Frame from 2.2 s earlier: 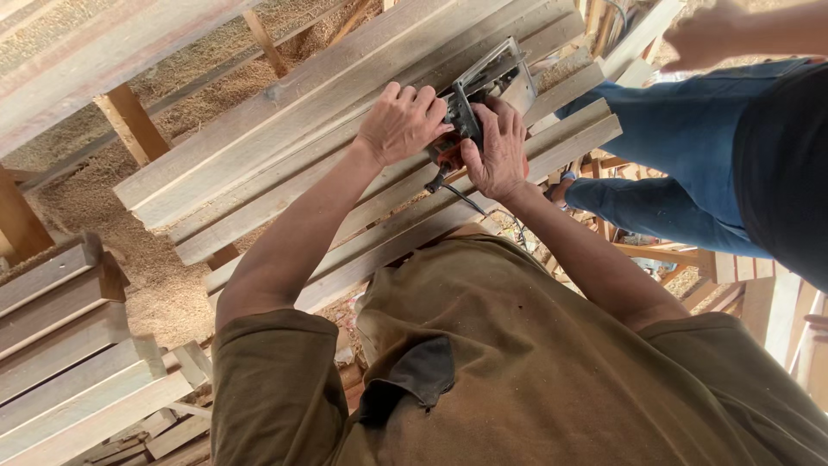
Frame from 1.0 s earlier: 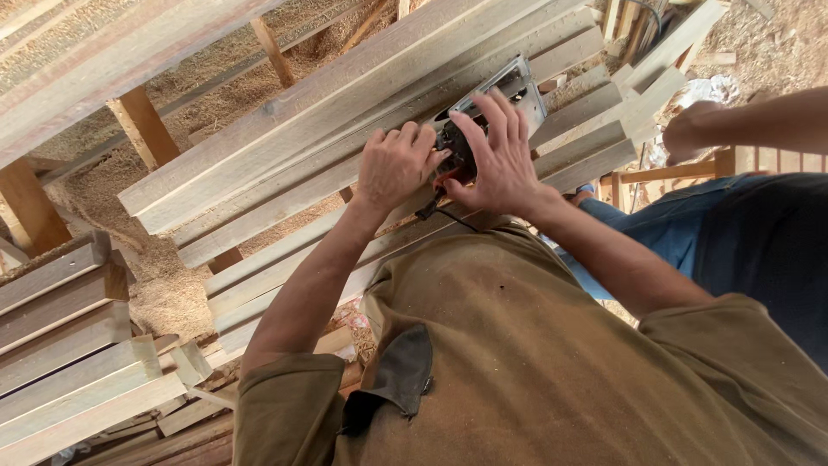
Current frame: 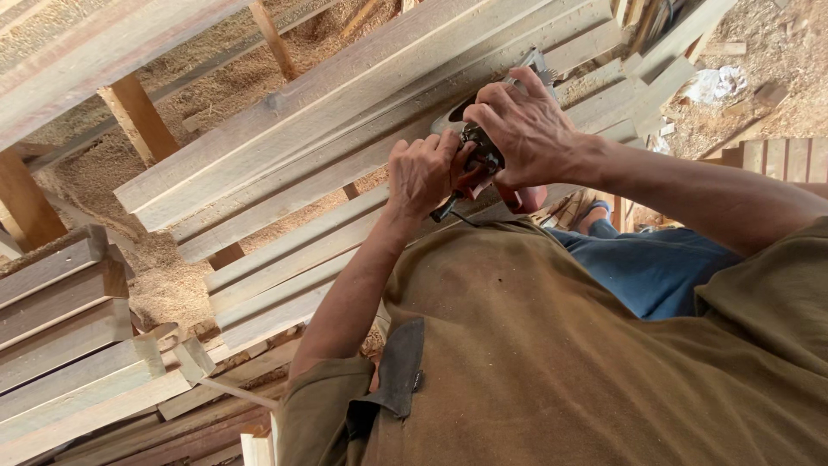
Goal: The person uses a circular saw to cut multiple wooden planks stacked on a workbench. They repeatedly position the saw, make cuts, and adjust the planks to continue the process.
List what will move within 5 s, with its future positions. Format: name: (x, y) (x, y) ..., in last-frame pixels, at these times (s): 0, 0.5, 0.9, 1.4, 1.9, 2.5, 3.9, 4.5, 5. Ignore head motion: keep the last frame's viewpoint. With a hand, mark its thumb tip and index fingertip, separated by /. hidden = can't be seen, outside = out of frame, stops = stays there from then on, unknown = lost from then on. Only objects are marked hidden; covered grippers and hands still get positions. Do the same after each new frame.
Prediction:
red and grey circular saw: (501, 140) (499, 139) (507, 143) (510, 144) (510, 148) (509, 152) (512, 142) (513, 142) (518, 140)
left hand: (471, 145)/(449, 147) (460, 135)/(458, 155) (465, 138)/(453, 147) (463, 135)/(449, 147) (464, 139)/(453, 148) (469, 135)/(457, 140) (495, 183)/(476, 168) (493, 178)/(476, 165) (495, 179)/(477, 158)
right hand: (496, 181)/(468, 112) (491, 177)/(476, 123) (501, 185)/(482, 127) (552, 136)/(537, 90) (495, 134)/(518, 98) (475, 75)/(495, 72) (497, 88)/(530, 100) (504, 95)/(508, 87) (525, 56)/(525, 45)

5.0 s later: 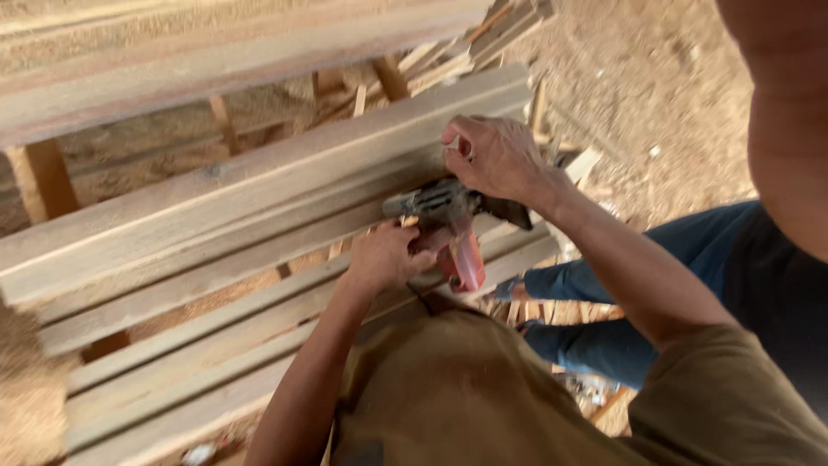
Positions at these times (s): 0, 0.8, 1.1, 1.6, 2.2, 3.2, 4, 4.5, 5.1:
left hand: (433, 258)/(415, 241) (426, 257)/(409, 245) (428, 255)/(410, 238) (430, 255)/(417, 239) (431, 257)/(417, 250) (430, 257)/(416, 249) (418, 245)/(409, 241) (406, 230)/(400, 230) (402, 217)/(398, 206)
right hand: (456, 148)/(455, 141) (427, 195)/(433, 185) (438, 207)/(449, 190) (426, 214)/(452, 203) (421, 217)/(446, 207) stops

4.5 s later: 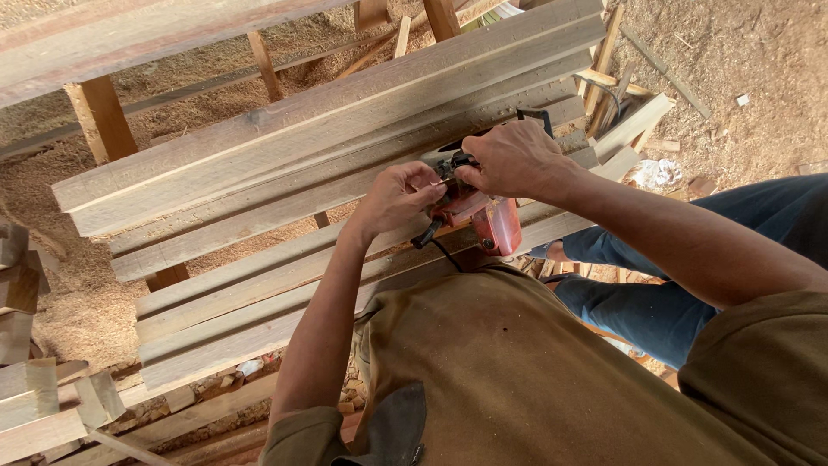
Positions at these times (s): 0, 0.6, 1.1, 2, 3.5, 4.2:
red and grey circular saw: (484, 181) (483, 183) (482, 182) (483, 182) (486, 180) (494, 197)
left hand: (444, 189)/(438, 188) (441, 175)/(438, 163) (451, 162)/(437, 191) (450, 161)/(437, 196) (443, 160)/(427, 187) (443, 193)/(424, 194)

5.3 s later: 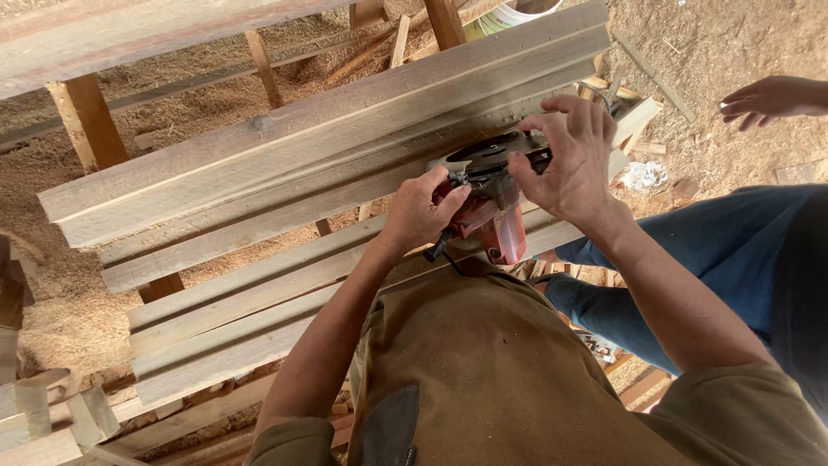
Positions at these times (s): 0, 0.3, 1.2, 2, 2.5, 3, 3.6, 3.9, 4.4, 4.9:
red and grey circular saw: (492, 185) (495, 187) (479, 197) (469, 189) (490, 189) (491, 196) (491, 187) stops
left hand: (465, 190)/(444, 197) (465, 193)/(450, 192) (454, 187)/(442, 185) (428, 174)/(419, 177) (435, 205)/(413, 210) (444, 227)/(430, 226) (450, 221)/(440, 217) (449, 223)/(441, 221) (446, 203)/(431, 206) (441, 183)/(419, 182)
right hand: (516, 153)/(527, 128) (479, 178)/(488, 172) (491, 181)/(494, 158) (465, 170)/(466, 147) (464, 184)/(458, 135) (449, 183)/(444, 150) (452, 190)/(459, 155) (456, 192)/(465, 153) (441, 158)/(453, 123) (502, 111)/(511, 91)

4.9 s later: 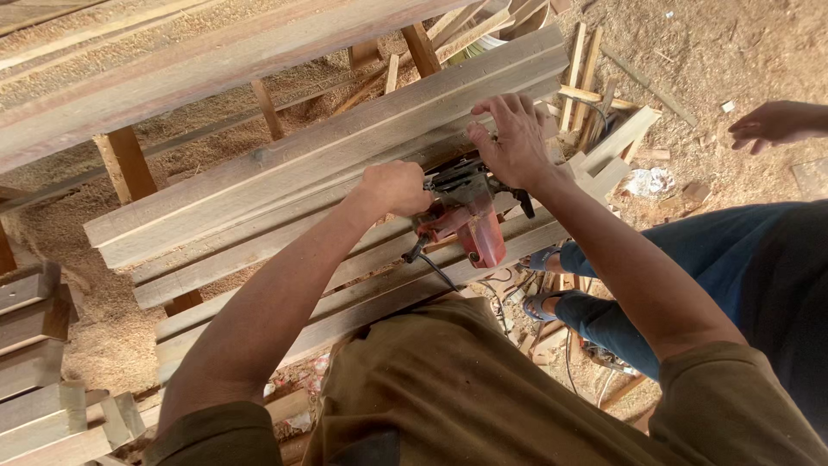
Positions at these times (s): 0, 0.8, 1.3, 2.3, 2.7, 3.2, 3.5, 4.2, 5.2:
red and grey circular saw: (468, 202) (475, 198) (471, 208) (447, 194) (445, 194) (461, 196) stops
left hand: (424, 200)/(407, 201) (435, 204)/(415, 200) (437, 205)/(421, 197) (416, 189)/(405, 187) (412, 190)/(398, 187) (420, 198)/(406, 190) (423, 203)/(404, 198) (402, 211)/(409, 230) (424, 197)/(441, 201)
right hand: (472, 132)/(480, 114) (454, 266)/(450, 227) (458, 200)/(461, 177) (440, 178)/(439, 159) (436, 176)/(434, 160) (446, 182)/(446, 168) (445, 185)/(447, 169) (424, 195)/(418, 176) (446, 193)/(465, 173)

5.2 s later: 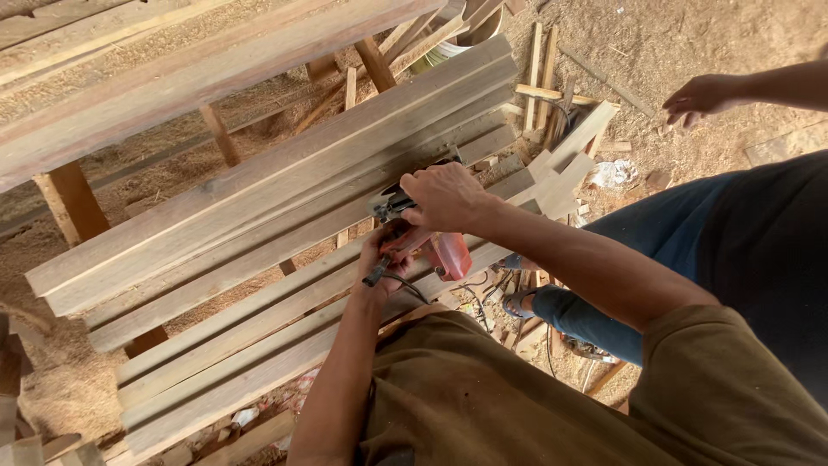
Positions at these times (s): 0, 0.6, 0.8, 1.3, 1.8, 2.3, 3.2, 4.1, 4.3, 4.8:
red and grey circular saw: (423, 217) (442, 220) (412, 240) (208, 364) (137, 432) (158, 416) (172, 387) (208, 349) (201, 350) (160, 444)
black saw power cord: (411, 289) (375, 327) (361, 342) (318, 388) (305, 373) (293, 429) (386, 428) outside outside (341, 382)
left hand: (386, 219)/(403, 221) (391, 224)/(408, 222) (369, 244)/(374, 248) (191, 365)/(177, 349) (91, 447)/(98, 444) (105, 447)/(111, 445) (155, 345)/(158, 349) (183, 321)/(180, 321) (167, 322)/(165, 321) outside
right hand: (404, 216)/(422, 195) (458, 230)/(472, 220) (451, 250)/(464, 247) (346, 316)/(350, 308) (317, 390)/(308, 369) (314, 458)/(326, 437) (504, 443)/(511, 444) outside outside (444, 358)/(453, 340)

